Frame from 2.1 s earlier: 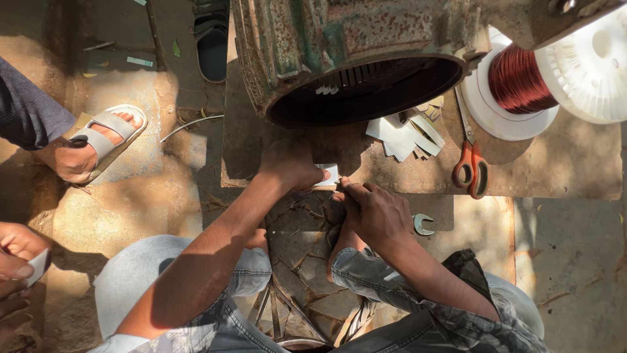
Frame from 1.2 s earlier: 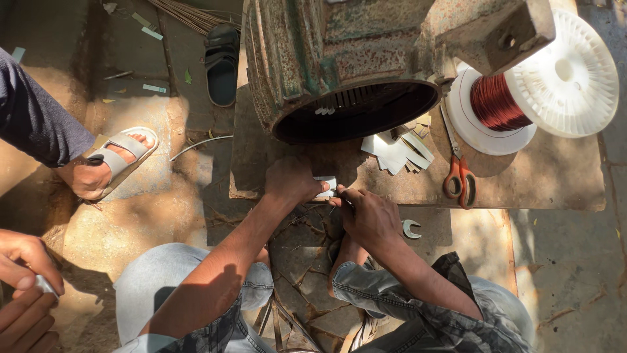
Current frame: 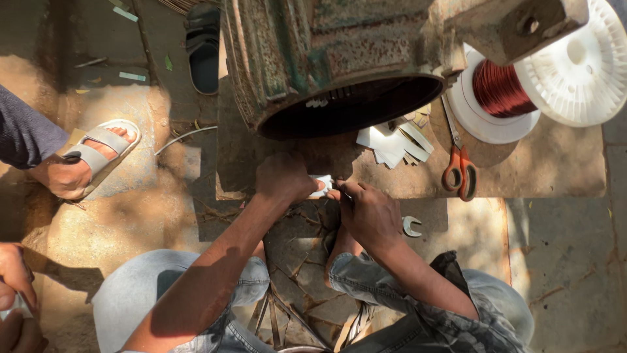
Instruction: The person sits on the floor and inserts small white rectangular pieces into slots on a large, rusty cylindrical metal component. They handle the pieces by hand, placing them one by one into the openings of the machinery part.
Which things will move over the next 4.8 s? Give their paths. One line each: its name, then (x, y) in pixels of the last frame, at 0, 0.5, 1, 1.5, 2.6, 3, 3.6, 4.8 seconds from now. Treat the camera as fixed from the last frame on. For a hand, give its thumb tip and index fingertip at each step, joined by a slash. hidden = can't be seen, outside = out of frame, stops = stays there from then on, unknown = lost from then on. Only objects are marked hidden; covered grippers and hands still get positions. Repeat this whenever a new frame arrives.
white insulation paper piece: (320, 185) (320, 189) (320, 188) (311, 182) stops
steel open-end wrench: (375, 206) (374, 208) (374, 221) (344, 272) (373, 231) (372, 203) (357, 201) (365, 201)
left hand: (322, 187)/(298, 181) (324, 189)/(298, 180) (325, 187)/(300, 182) (320, 179)/(314, 174) (317, 176)/(305, 186) (316, 177)/(305, 188) (321, 179)/(300, 192) (317, 181)/(295, 198)
right hand: (338, 199)/(341, 189) (334, 200)/(337, 190) (334, 213)/(341, 202) (308, 284)/(307, 266) (329, 236)/(335, 227) (328, 208)/(334, 188) (318, 200)/(323, 188) (314, 202)/(331, 192)

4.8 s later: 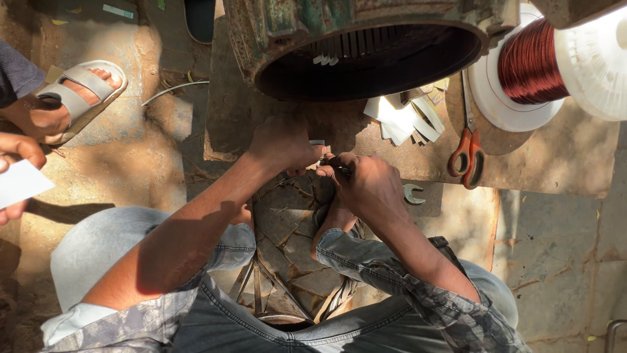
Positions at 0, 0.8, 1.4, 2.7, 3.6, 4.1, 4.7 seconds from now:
steel open-end wrench: (374, 178) (369, 165) (370, 175) (371, 171) (376, 176) (376, 204) (427, 115)
left hand: (324, 153)/(299, 169) (320, 152)/(291, 140) (311, 144)/(290, 136) (318, 150)/(293, 135) (311, 151)/(297, 142) (319, 153)/(297, 142) (330, 149)/(311, 134)
right hand: (320, 175)/(338, 166) (318, 155)/(333, 148) (326, 166)/(337, 158) (327, 154)/(341, 146) (326, 168)/(336, 159) (330, 227)/(328, 201) (384, 139)/(384, 117)

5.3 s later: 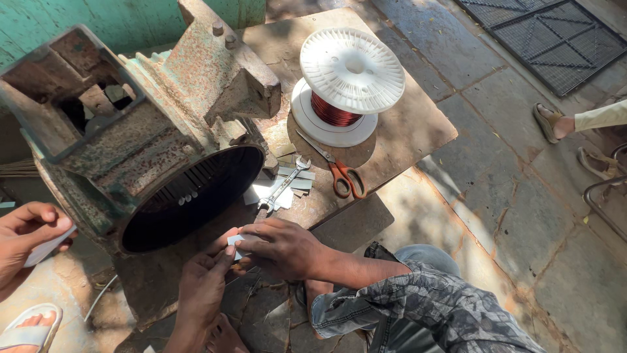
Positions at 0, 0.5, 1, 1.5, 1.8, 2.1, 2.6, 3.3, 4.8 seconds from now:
white insulation paper piece: (236, 246) (238, 240) (241, 252) (246, 252) (240, 252) (243, 208) hidden hidden hidden
left hand: (232, 247)/(238, 237) (229, 250)/(229, 231) (236, 253)/(235, 237) (236, 255)/(237, 241) (238, 252)/(240, 239) (188, 255)/(176, 260) stops
right hand: (250, 261)/(240, 242) (240, 257)/(234, 243) (241, 266)/(237, 245) (246, 266)/(243, 248) (243, 265)/(241, 251) (243, 214)/(251, 199) (212, 204)/(213, 195) (199, 209)/(203, 203) (210, 204)/(212, 197)

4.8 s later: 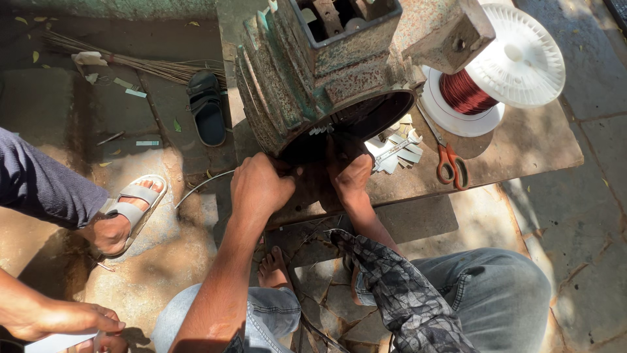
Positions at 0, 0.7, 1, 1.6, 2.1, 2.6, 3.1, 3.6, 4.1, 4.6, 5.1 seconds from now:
left hand: (298, 173)/(283, 177) (241, 179)/(233, 172) (235, 66)/(236, 74) unknown
right hand: (330, 140)/(333, 134) (330, 135)/(334, 131) (326, 137)/(330, 132) (332, 150)/(332, 146) (336, 154)/(336, 156) (334, 147)/(333, 145) (327, 150)/(330, 145) (326, 149)/(329, 142) stops

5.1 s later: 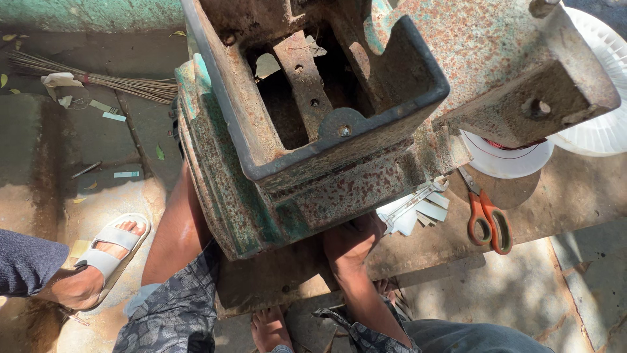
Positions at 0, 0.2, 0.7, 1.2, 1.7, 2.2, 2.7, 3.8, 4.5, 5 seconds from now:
right hand: (329, 203)/(338, 197) (329, 203)/(336, 198) (334, 203)/(338, 199) (330, 205)/(337, 197) (326, 205)/(334, 198) (327, 207)/(334, 200) (332, 205)/(338, 201) (333, 203)/(341, 199) (329, 198)/(338, 190) (335, 185)/(344, 183)

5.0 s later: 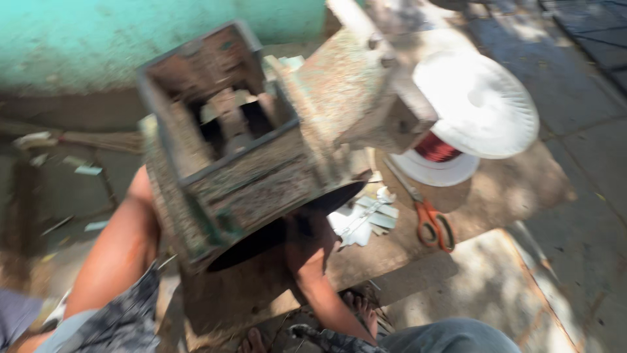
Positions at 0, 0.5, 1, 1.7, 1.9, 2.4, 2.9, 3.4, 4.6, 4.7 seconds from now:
white insulation paper piece: hidden hidden hidden hidden hidden hidden hidden hidden (363, 255) (369, 268)
right hand: (290, 213)/(297, 210) (284, 201)/(286, 196) (295, 209)/(302, 207) (282, 192)/(269, 166) (268, 148)/(259, 126) (266, 144)/(251, 126) (391, 220)/(371, 205) (342, 239)/(349, 216) (351, 256)/(350, 242) (355, 265)/(354, 251)

